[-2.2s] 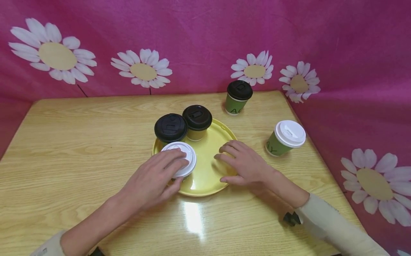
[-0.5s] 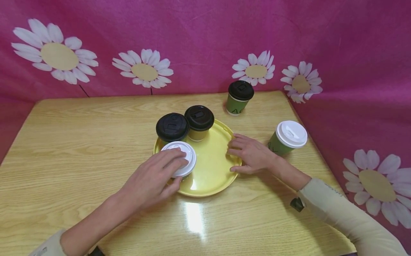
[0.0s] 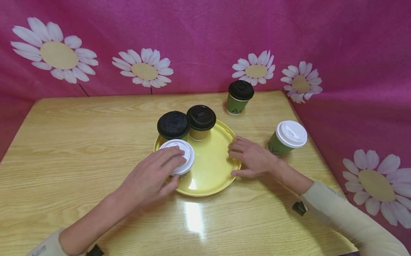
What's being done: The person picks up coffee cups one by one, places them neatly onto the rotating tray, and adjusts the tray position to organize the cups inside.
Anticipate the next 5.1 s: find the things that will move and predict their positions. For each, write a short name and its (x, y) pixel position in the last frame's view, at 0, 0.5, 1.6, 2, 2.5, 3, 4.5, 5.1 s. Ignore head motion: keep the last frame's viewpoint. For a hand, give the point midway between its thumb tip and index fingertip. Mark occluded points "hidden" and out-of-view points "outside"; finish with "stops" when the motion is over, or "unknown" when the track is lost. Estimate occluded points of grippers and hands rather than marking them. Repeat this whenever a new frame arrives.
dark cup with white lid: (177, 160) (176, 157) (173, 152) (173, 151) (172, 149) stops
green cup with black lid: (174, 128) (176, 126) (180, 124) (182, 123) (183, 122) stops
tan cup with black lid: (201, 122) (204, 123) (209, 124) (210, 125) (211, 125) (212, 124) stops
left hand: (184, 166) (181, 162) (176, 158) (175, 157) (174, 155) (184, 168) (197, 189) (193, 191)
right hand: (231, 163) (232, 169) (230, 176) (229, 178) (228, 180) (227, 182) (226, 185) (225, 185)

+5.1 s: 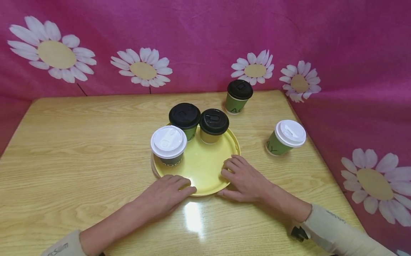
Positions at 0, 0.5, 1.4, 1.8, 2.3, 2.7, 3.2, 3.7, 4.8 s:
right hand: (224, 184) (226, 182) (237, 159) (250, 155) (262, 155) (270, 155) (276, 155) (281, 156) (288, 146)

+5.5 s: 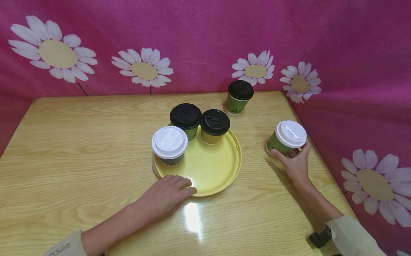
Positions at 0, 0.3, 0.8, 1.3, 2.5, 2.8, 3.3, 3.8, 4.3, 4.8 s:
green cup with white lid: (287, 138) (287, 138) (286, 138) (284, 135) (266, 138) (260, 141) (252, 146) (243, 150) (235, 153) (226, 157)
right hand: (286, 142) (286, 140) (286, 136) (283, 134) (265, 139) (260, 142) (252, 146) (244, 150) (237, 154) (228, 156)

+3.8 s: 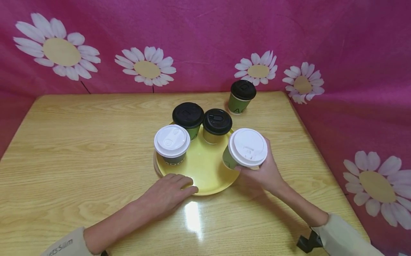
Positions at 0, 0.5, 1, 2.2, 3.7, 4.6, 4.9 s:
green cup with white lid: (245, 150) (238, 153) (228, 156) (217, 158) (208, 161) (203, 163) (201, 164)
left hand: (194, 190) (194, 190) (194, 190) (196, 189) (194, 172) (200, 172) (201, 173)
right hand: (246, 150) (239, 154) (230, 155) (220, 157) (211, 160) (205, 162) (204, 163)

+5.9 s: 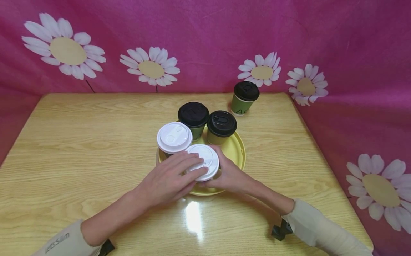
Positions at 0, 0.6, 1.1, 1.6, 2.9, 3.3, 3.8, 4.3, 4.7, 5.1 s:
green cup with white lid: (202, 164) (202, 164) (202, 164) (201, 164) (199, 163) (197, 163) (196, 162) (195, 161) stops
dark cup with white lid: (175, 142) (175, 142) (175, 142) (175, 142) (175, 139) (176, 138) (176, 136) (176, 134) stops
green cup with black lid: (194, 120) (194, 120) (194, 120) (194, 120) (197, 120) (197, 119) (199, 119) (200, 119) stops
tan cup with black lid: (221, 127) (221, 127) (221, 127) (221, 127) (223, 129) (224, 130) (225, 131) (226, 132) stops
left hand: (205, 173) (204, 173) (204, 173) (204, 173) (200, 172) (198, 172) (197, 171) (194, 170) (192, 169) (191, 169)
right hand: (205, 164) (212, 161) (222, 159) (232, 162) (234, 174) (234, 174) (233, 175) (232, 177) (231, 179) (230, 180)

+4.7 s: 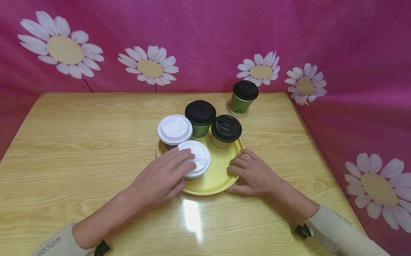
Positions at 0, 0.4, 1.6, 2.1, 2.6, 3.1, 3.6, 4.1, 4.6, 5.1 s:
green cup with white lid: (193, 160) (192, 159) (189, 158) (187, 157) (186, 156) (184, 154) stops
dark cup with white lid: (175, 132) (176, 131) (178, 128) (179, 127) (180, 126) (181, 125) stops
green cup with black lid: (200, 119) (202, 118) (205, 119) (207, 119) (208, 119) (210, 120) stops
tan cup with black lid: (225, 132) (226, 133) (228, 136) (229, 137) (230, 138) (230, 140) stops
left hand: (191, 169) (190, 168) (186, 166) (185, 165) (185, 163) (184, 161) (184, 160) (186, 166) (204, 189) (204, 194)
right hand: (230, 178) (229, 180) (226, 183) (225, 185) (223, 186) (220, 189) (219, 190) stops

